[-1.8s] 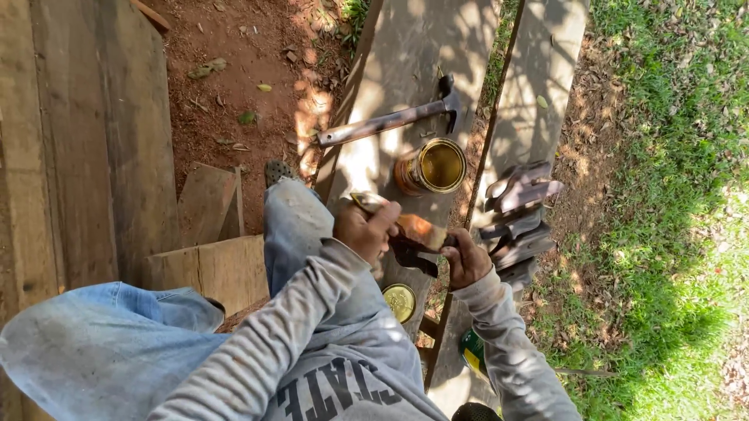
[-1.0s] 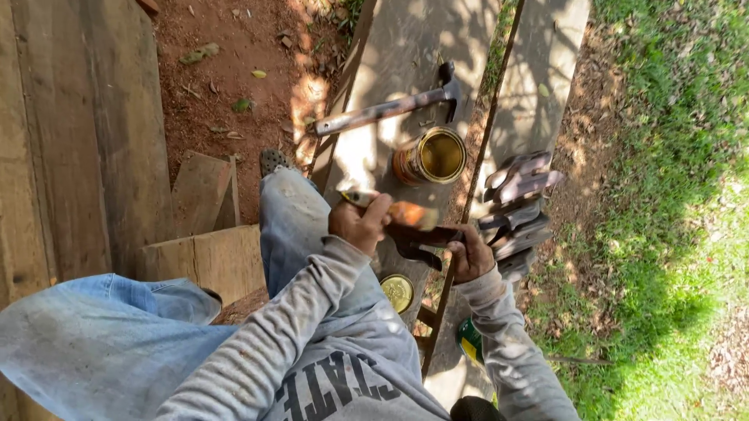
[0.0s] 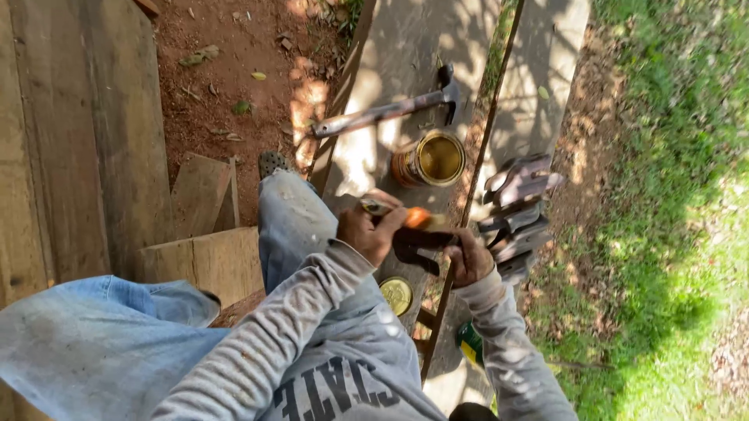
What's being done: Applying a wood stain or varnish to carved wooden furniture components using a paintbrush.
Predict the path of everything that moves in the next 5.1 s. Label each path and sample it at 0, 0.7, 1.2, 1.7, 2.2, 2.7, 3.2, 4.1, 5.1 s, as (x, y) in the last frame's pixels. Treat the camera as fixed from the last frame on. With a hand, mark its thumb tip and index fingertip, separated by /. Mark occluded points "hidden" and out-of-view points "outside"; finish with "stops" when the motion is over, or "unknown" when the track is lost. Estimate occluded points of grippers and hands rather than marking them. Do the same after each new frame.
paintbrush with orange ferrule: (401, 214) (399, 225) (365, 206) (373, 212) (408, 230) (386, 224) (365, 211) (380, 230) (422, 156)
dark carved wooden bracket: (424, 244) (420, 247) (428, 241) (430, 237) (449, 245) (435, 238) (423, 245) (426, 238) (412, 244)
left hand: (403, 209)/(399, 208) (398, 215)/(392, 222) (371, 201)/(360, 204) (377, 205)/(364, 212) (413, 221)/(402, 225) (390, 219)/(381, 225) (374, 203)/(364, 206) (382, 225)/(376, 226) (427, 156)/(420, 143)
right hand: (443, 244)/(444, 224) (443, 243)/(440, 231) (459, 241)/(455, 242) (471, 237)/(469, 238) (466, 241)/(460, 244) (470, 242)/(463, 243) (450, 258)/(442, 286) (458, 251)/(444, 278) (434, 264)/(418, 287)

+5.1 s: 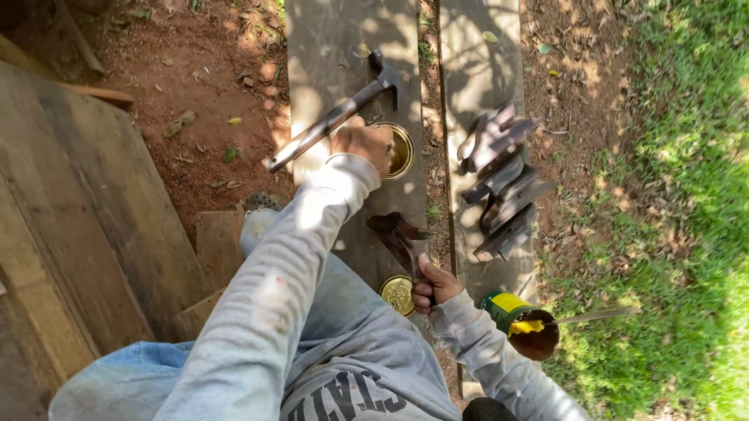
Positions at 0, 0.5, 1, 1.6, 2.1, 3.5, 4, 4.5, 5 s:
paintbrush with orange ferrule: (366, 162) (373, 116) (362, 114) (346, 216) (371, 238) (348, 217) (357, 227) (377, 221) (360, 220)
dark carved wooden bracket: (400, 241) (406, 239) (408, 236) (414, 236) (411, 230) (410, 234) (412, 232) (406, 239) (406, 237)
left hand: (388, 153)/(376, 143) (390, 118)/(374, 117) (374, 111)/(362, 100) (334, 211)/(331, 205) (359, 228)/(357, 230) (348, 211)/(339, 212) (362, 226)/(355, 224) (378, 216)/(371, 216) (351, 213)/(350, 214)
right hand: (427, 255)/(419, 281) (430, 253)/(419, 279) (431, 247)/(422, 273) (442, 242)/(435, 269) (440, 243)/(433, 270) (444, 244)/(437, 271) (443, 241)/(438, 268) (435, 246)/(432, 275) (438, 245)/(436, 273)

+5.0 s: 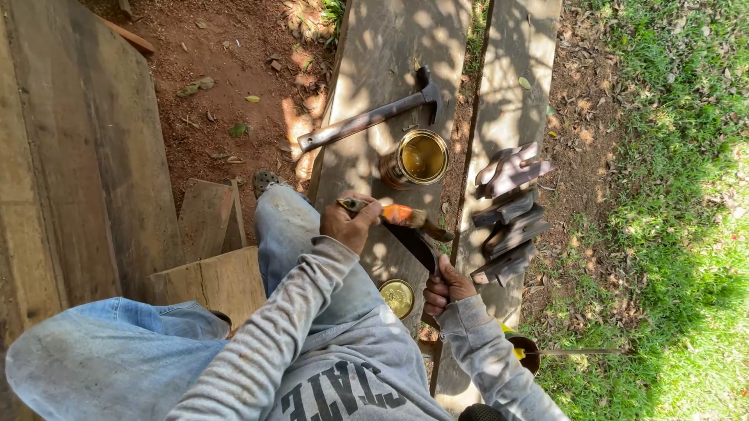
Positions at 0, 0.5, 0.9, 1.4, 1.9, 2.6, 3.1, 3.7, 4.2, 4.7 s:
paintbrush with orange ferrule: (385, 213) (389, 217) (383, 215) (368, 207) (425, 264) (440, 243) (381, 216) (381, 216) (391, 216) (384, 230)
dark carved wooden bracket: (418, 240) (421, 240) (423, 239) (420, 233) (415, 233) (414, 239) (435, 239) stops
left hand: (378, 205)/(376, 206) (382, 209)/(379, 211) (372, 207)/(371, 209) (364, 201)/(360, 208) (429, 280)/(428, 273) (453, 249)/(445, 244) (369, 209)/(365, 214) (376, 210)/(369, 218) (386, 209)/(382, 218) (389, 226)/(379, 226)
right hand: (447, 254)/(440, 279) (448, 250)/(443, 275) (451, 248)/(445, 274) (451, 248)/(445, 276) (427, 249)/(423, 273) (420, 255)/(422, 275) (459, 255)/(456, 278) (472, 251)/(468, 275) stops

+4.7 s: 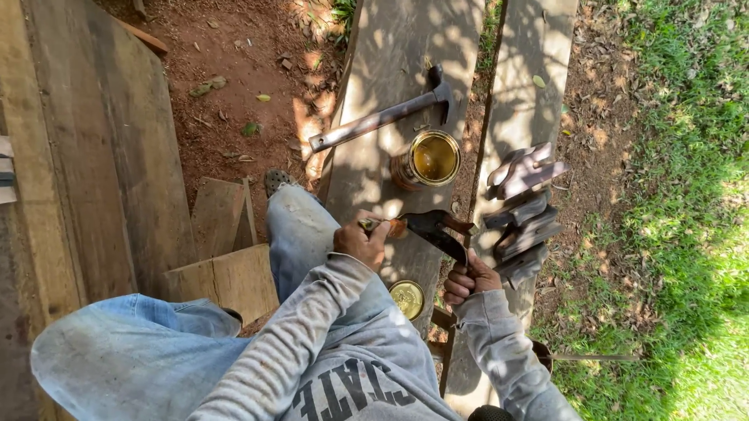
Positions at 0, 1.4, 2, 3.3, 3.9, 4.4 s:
paintbrush with orange ferrule: (385, 227) (375, 251) (382, 246) (419, 239) (430, 238) (370, 211)
dark carved wooden bracket: (440, 234) (431, 237) (423, 253) (425, 263) (423, 266) (414, 247)
left hand: (390, 223)/(381, 223) (373, 247)/(369, 244) (378, 241)/(375, 240) (429, 234)/(423, 237) (434, 228)/(426, 230) (370, 203)/(363, 209)
right hand: (475, 248)/(469, 270) (462, 258)/(442, 277) (441, 286)/(438, 298) (435, 280)/(432, 293) (434, 276)/(432, 286) (431, 275)/(427, 283)

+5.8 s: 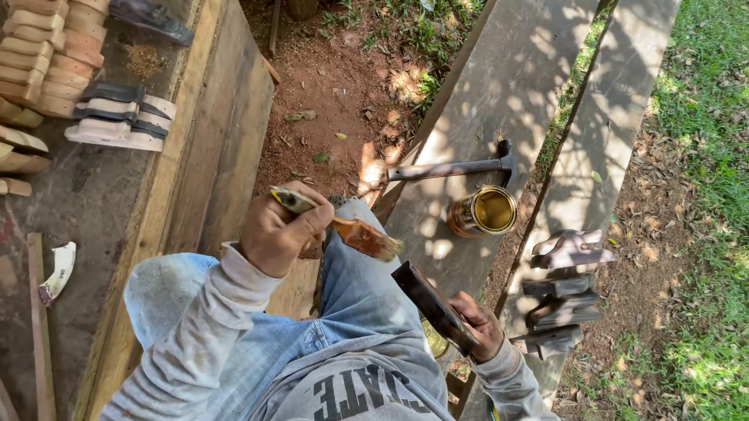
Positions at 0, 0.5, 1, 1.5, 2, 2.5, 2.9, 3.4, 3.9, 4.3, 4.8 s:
paintbrush with orange ferrule: (338, 225) (337, 233) (314, 230) (321, 254) (322, 243) (355, 238) (371, 239) (356, 232) (369, 233) (390, 230) (443, 233)
dark carved wooden bracket: (434, 308) (438, 309) (426, 317) (405, 315) (401, 307) (404, 289) (415, 279) (451, 304) (473, 263) (461, 256) (474, 255)
left hand: (330, 214)/(328, 213) (326, 214)/(323, 221) (307, 220)/(304, 222) (335, 255)/(317, 253) (337, 247)/(317, 246) (357, 241)/(356, 235) (386, 233)/(379, 237) (345, 222)/(344, 225) (359, 223)/(357, 226) (382, 223)/(379, 224) (435, 227)/(432, 226)
right hand: (457, 324)/(443, 304) (489, 325)/(436, 310) (450, 332)/(434, 312) (434, 332)/(430, 305) (434, 326)/(434, 295) (446, 305)/(440, 280) (456, 307)/(448, 277) (454, 337)/(447, 335) (463, 275)/(455, 273) (438, 258)/(422, 258) (495, 284)/(491, 288)

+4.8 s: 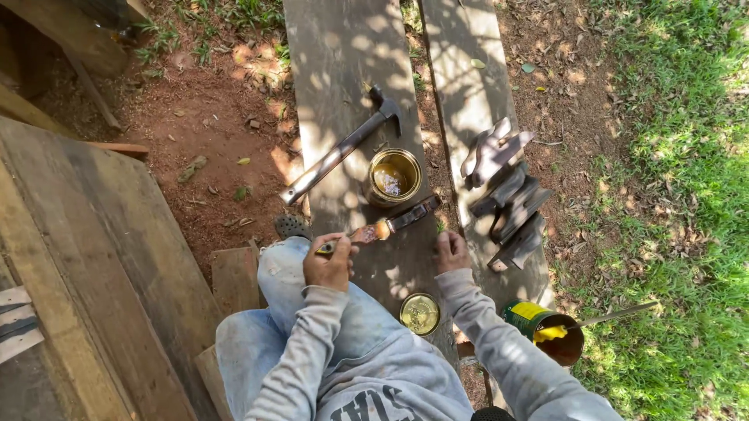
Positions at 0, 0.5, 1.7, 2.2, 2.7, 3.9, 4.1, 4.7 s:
left hand: (344, 238)/(342, 238) (347, 241)/(345, 240) (349, 243)/(346, 243) (361, 236)/(356, 233) stops
right hand: (444, 232)/(444, 233) (455, 206)/(443, 205) (428, 232)/(441, 231) (427, 231)/(438, 229) (426, 233)/(440, 232) (471, 192)/(459, 192) stops

